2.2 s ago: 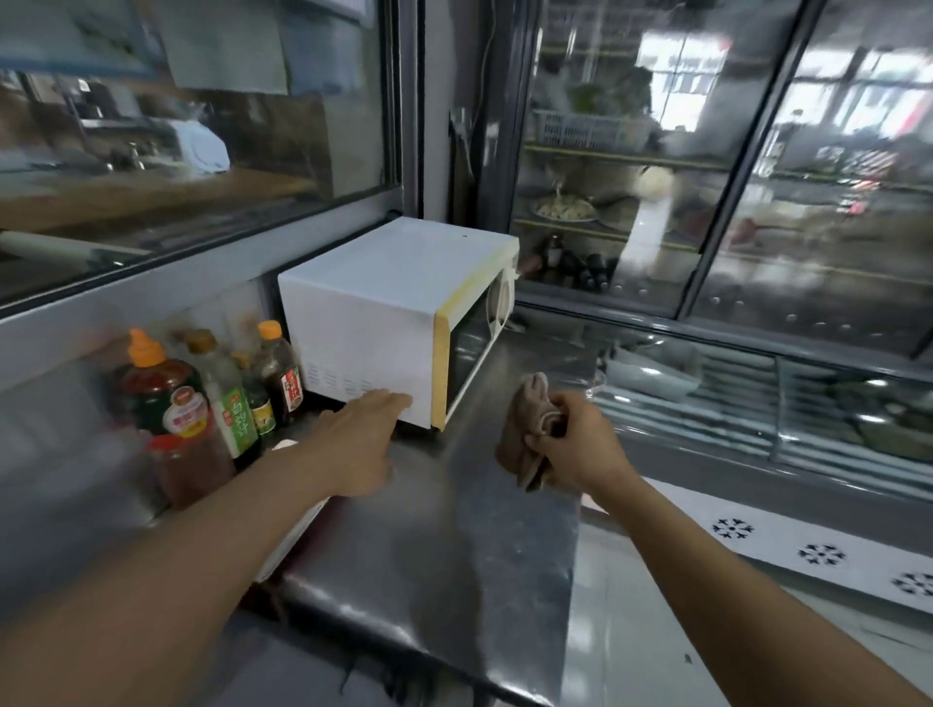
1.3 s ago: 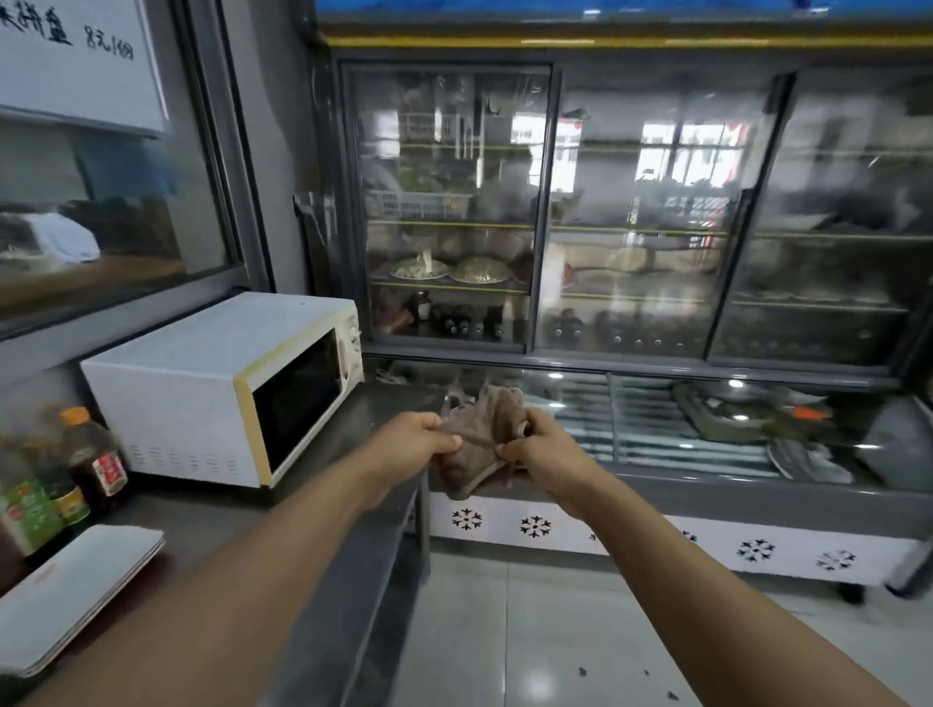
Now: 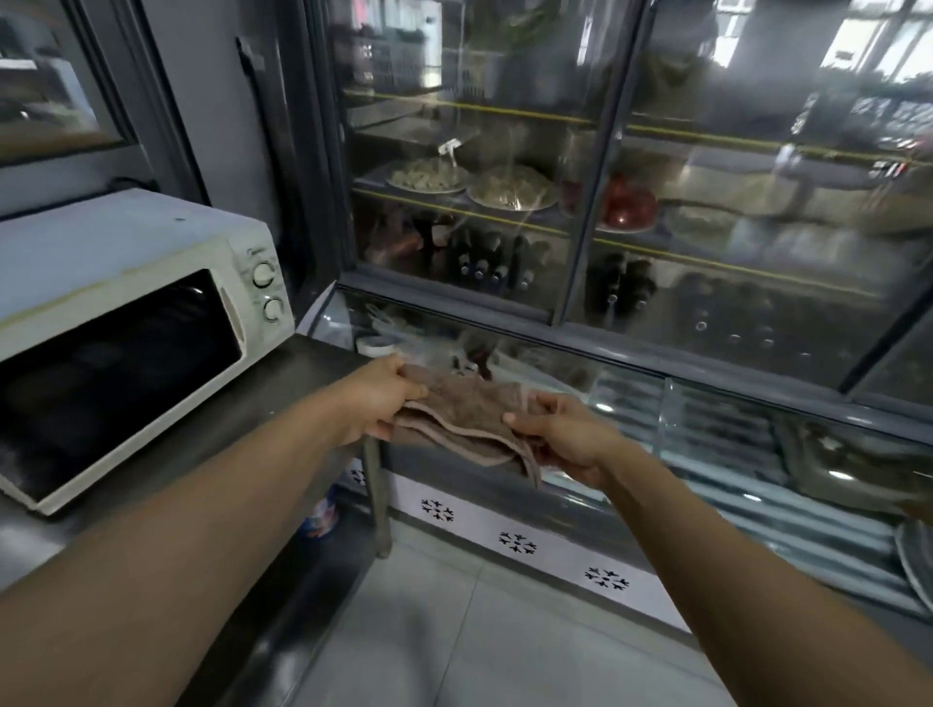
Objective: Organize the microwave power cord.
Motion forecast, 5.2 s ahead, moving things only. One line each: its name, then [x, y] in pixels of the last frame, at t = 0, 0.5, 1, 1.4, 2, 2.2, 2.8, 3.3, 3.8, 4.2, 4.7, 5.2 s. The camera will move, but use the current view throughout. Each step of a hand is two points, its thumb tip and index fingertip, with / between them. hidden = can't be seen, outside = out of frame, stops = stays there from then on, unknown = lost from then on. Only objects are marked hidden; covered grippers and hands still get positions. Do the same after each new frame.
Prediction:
brown rag: [466, 415] [477, 378] [459, 431] [429, 483] [380, 547] [359, 554] [347, 556] [368, 532] [368, 532] [368, 532] [368, 532] hidden
left hand: [427, 386]/[430, 376] [438, 403]/[426, 386] [420, 473]/[415, 461] [408, 530]/[394, 512] [362, 571]/[352, 570] [342, 583]/[327, 577] [343, 586]/[327, 579] [367, 576]/[345, 561] [413, 529]/[381, 508] [442, 439]/[407, 422] [418, 353]/[378, 324] [368, 284]/[329, 250]
right hand: [500, 420]/[497, 408] [492, 369]/[490, 364] [465, 427]/[454, 416] [447, 482]/[430, 471] [389, 530]/[377, 523] [369, 536]/[358, 529] [360, 554]/[339, 529] [390, 546]/[369, 525] [441, 494]/[417, 479] [459, 424]/[428, 396] [453, 332]/[418, 300] [407, 283]/[377, 236]

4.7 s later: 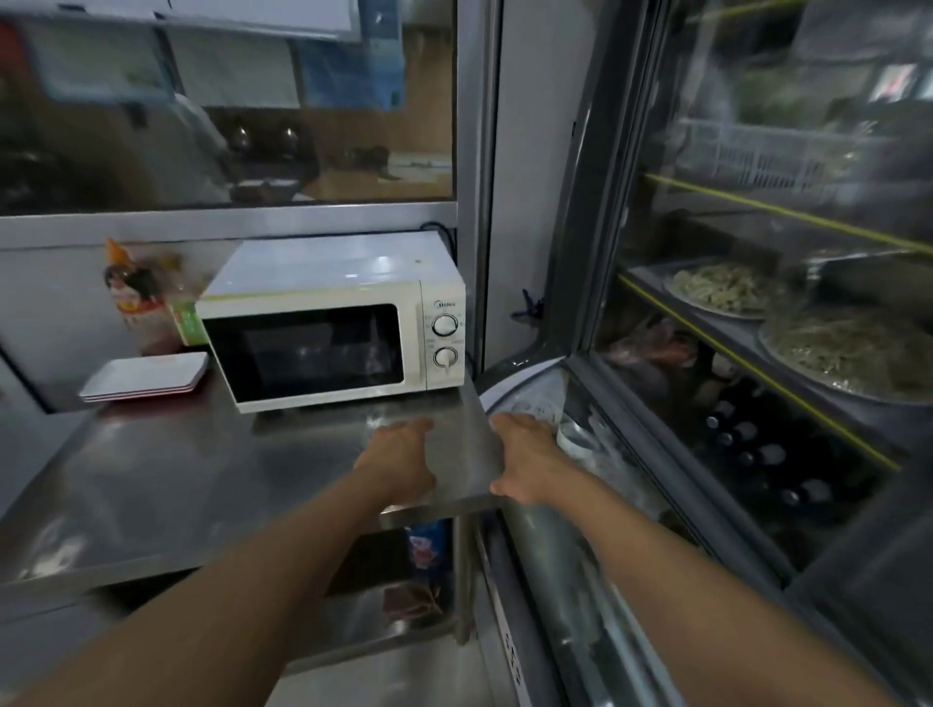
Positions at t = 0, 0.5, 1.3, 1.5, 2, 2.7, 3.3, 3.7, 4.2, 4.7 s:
black microwave power cord: [440, 229] [440, 229] [440, 229] [440, 229] [440, 229] [440, 229] [440, 229] [475, 305] [483, 297] [499, 273]
left hand: [431, 477]/[429, 420] [440, 376]/[436, 326] [436, 260]/[433, 233] [435, 244]/[430, 225] [447, 238]/[443, 224] [455, 245]/[454, 232] [468, 262]/[473, 247] [471, 282]/[476, 269] [473, 286]/[478, 271] [478, 280]/[483, 263]
right hand: [492, 483]/[494, 421] [491, 396]/[506, 332] [477, 282]/[496, 257] [474, 273]/[492, 254] [470, 287]/[484, 275] [461, 322]/[463, 316] [460, 339]/[462, 329] [458, 342]/[459, 345] [482, 335]/[477, 337] [508, 306]/[504, 308]

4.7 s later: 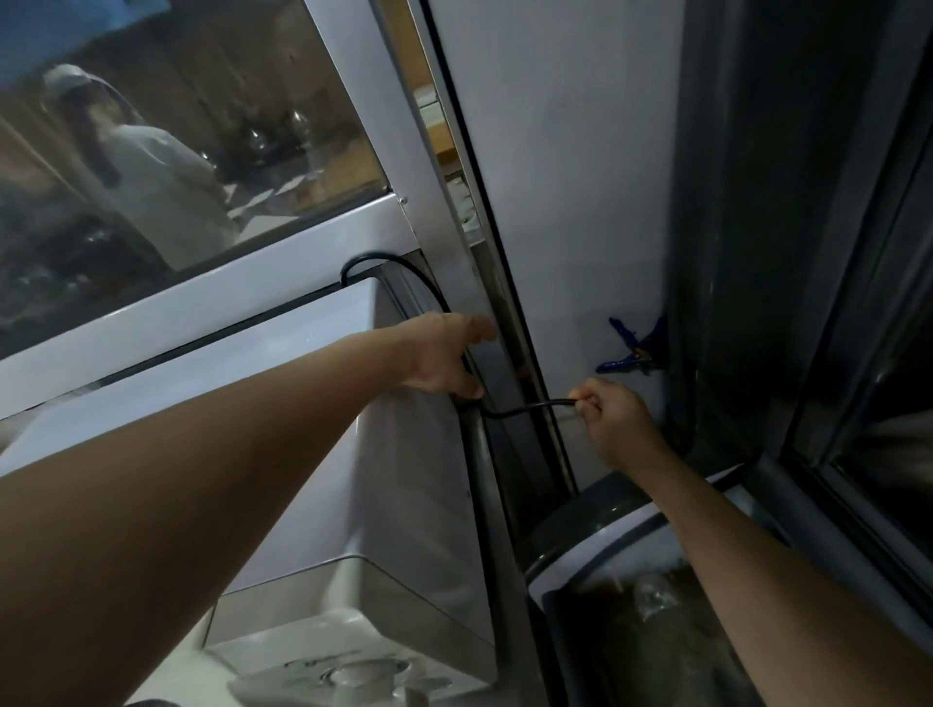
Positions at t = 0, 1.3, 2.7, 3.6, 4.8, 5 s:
black microwave power cord: [518, 410] [477, 201] [474, 61] outside outside outside
left hand: [483, 388]/[495, 325] [465, 280]/[481, 270] [389, 150]/[408, 145] [320, 47]/[324, 20] [326, 13]/outside outside
right hand: [581, 398]/[571, 409] [669, 218]/[623, 226] [588, 203]/[561, 213] outside outside outside

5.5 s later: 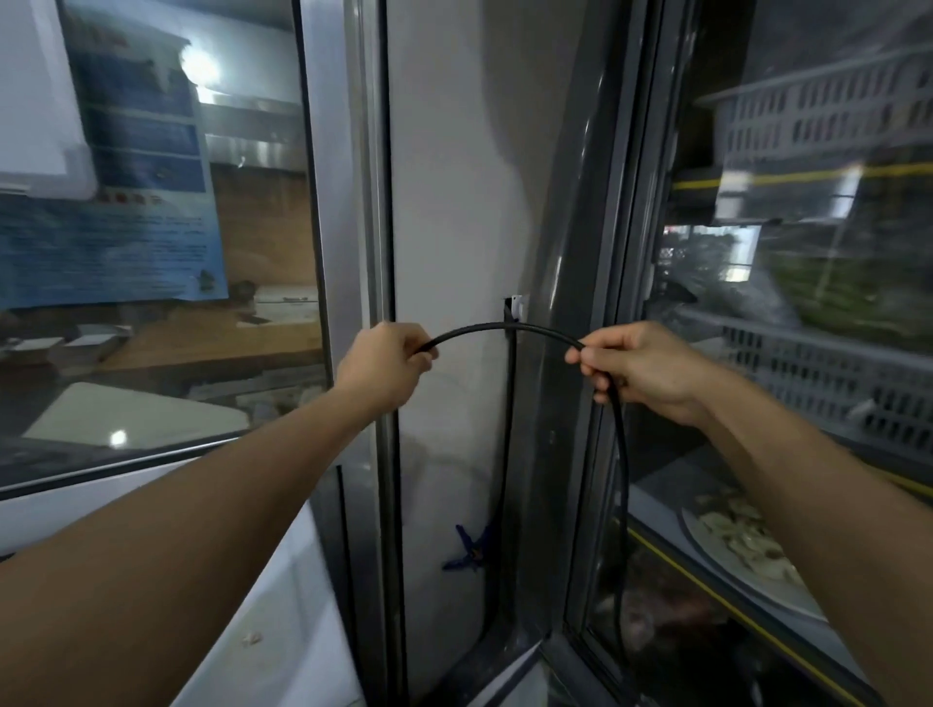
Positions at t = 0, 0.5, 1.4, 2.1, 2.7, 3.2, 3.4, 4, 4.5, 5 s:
black microwave power cord: [513, 327] [561, 324] [573, 199] [564, 212] [521, 268] [499, 324] [479, 336] [410, 385] [367, 409] [363, 419]
left hand: [426, 353]/[437, 357] [482, 298]/[491, 310] [590, 447]/[579, 427] [472, 361]/[432, 310] [459, 378]/[455, 367] [426, 393]/[430, 387] [401, 397]/[406, 393] [352, 415]/[357, 414] [348, 416]/[353, 414] [339, 417]/[345, 408]
right hand: [576, 354]/[561, 362] [598, 406]/[583, 409] [640, 249]/[632, 253] [628, 271]/[615, 267] [533, 309]/[553, 259] [528, 304]/[535, 327] [535, 325]/[519, 331] [455, 379]/[447, 383] [362, 428]/[383, 408] [373, 422]/[375, 428]

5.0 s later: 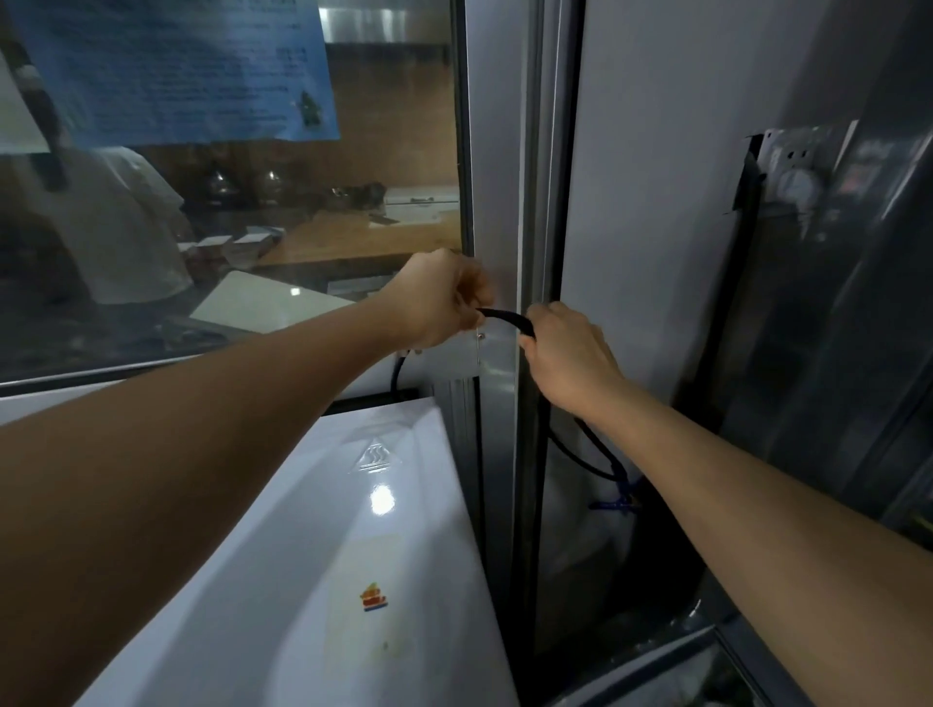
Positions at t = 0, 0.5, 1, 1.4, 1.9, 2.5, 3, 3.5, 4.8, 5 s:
black microwave power cord: [513, 321] [509, 335] [498, 342] [496, 355] [477, 355] [463, 379] [460, 380] [465, 386] [453, 383] [455, 383]
left hand: [482, 315]/[490, 302] [426, 333]/[443, 325] [426, 346]/[427, 326] [417, 343]/[424, 320] [412, 348]/[417, 326] [388, 365]/[392, 343] [364, 373]/[373, 351] [362, 378]/[373, 359] [327, 398]/[346, 381] [331, 403]/[348, 381]
right hand: [526, 327]/[526, 334] [518, 357]/[522, 374] [508, 370]/[504, 378] [511, 401]/[496, 388] [481, 391]/[484, 381] [473, 435]/[467, 441] [466, 453]/[452, 460] [475, 424]/[479, 443] [482, 420]/[467, 417] [487, 420]/[465, 419]

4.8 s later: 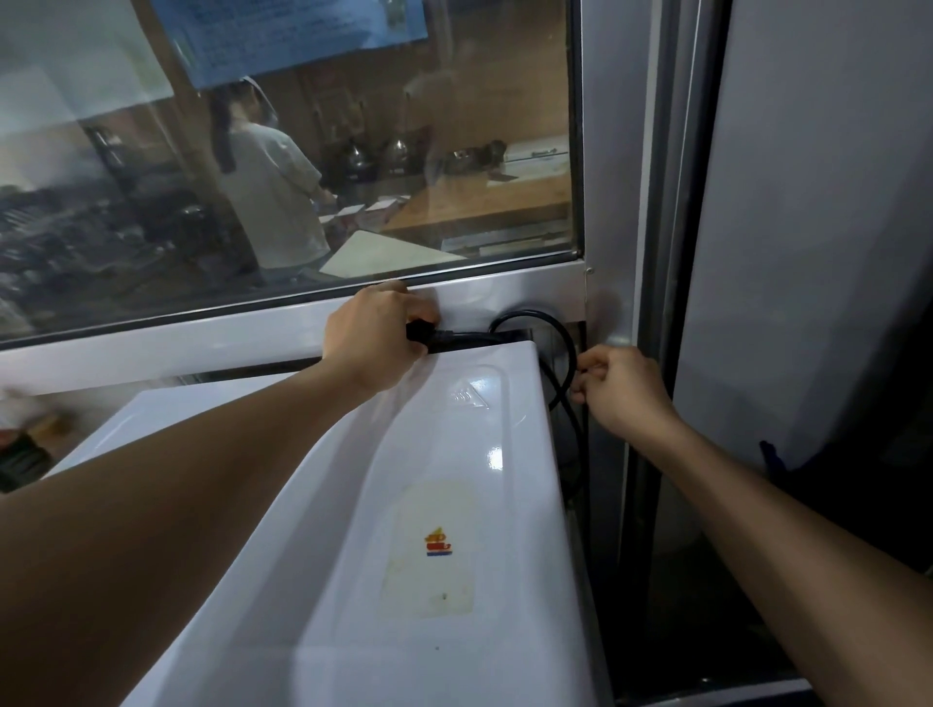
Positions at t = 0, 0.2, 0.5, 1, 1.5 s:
left hand: [417, 337]/[437, 320] [421, 342]/[439, 320] [418, 344]/[435, 321] [407, 344]/[419, 325] [405, 345]/[414, 329]

